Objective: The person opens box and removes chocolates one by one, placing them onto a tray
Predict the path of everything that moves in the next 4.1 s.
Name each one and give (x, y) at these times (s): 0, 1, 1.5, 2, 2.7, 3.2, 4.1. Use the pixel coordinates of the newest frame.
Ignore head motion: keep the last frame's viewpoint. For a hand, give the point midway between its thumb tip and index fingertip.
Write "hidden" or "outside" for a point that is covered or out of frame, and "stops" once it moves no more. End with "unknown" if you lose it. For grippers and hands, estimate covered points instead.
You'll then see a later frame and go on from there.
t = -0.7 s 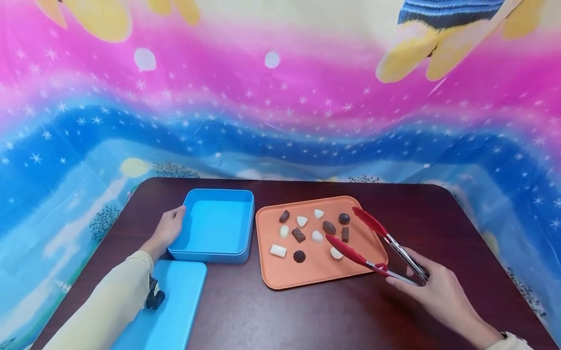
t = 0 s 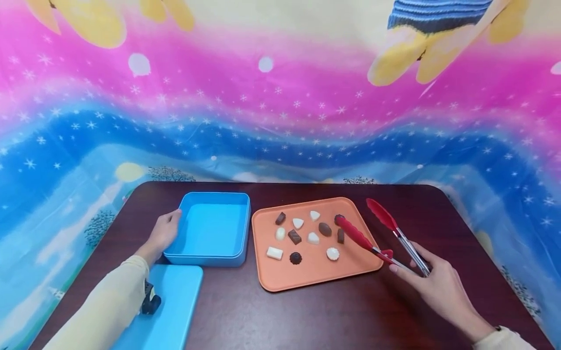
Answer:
red-tipped metal tongs: (394, 248) (415, 243) (419, 243) (421, 248) stops
right hand: (402, 254) (423, 254) (426, 253) (427, 258) (425, 264) (428, 273) (431, 273)

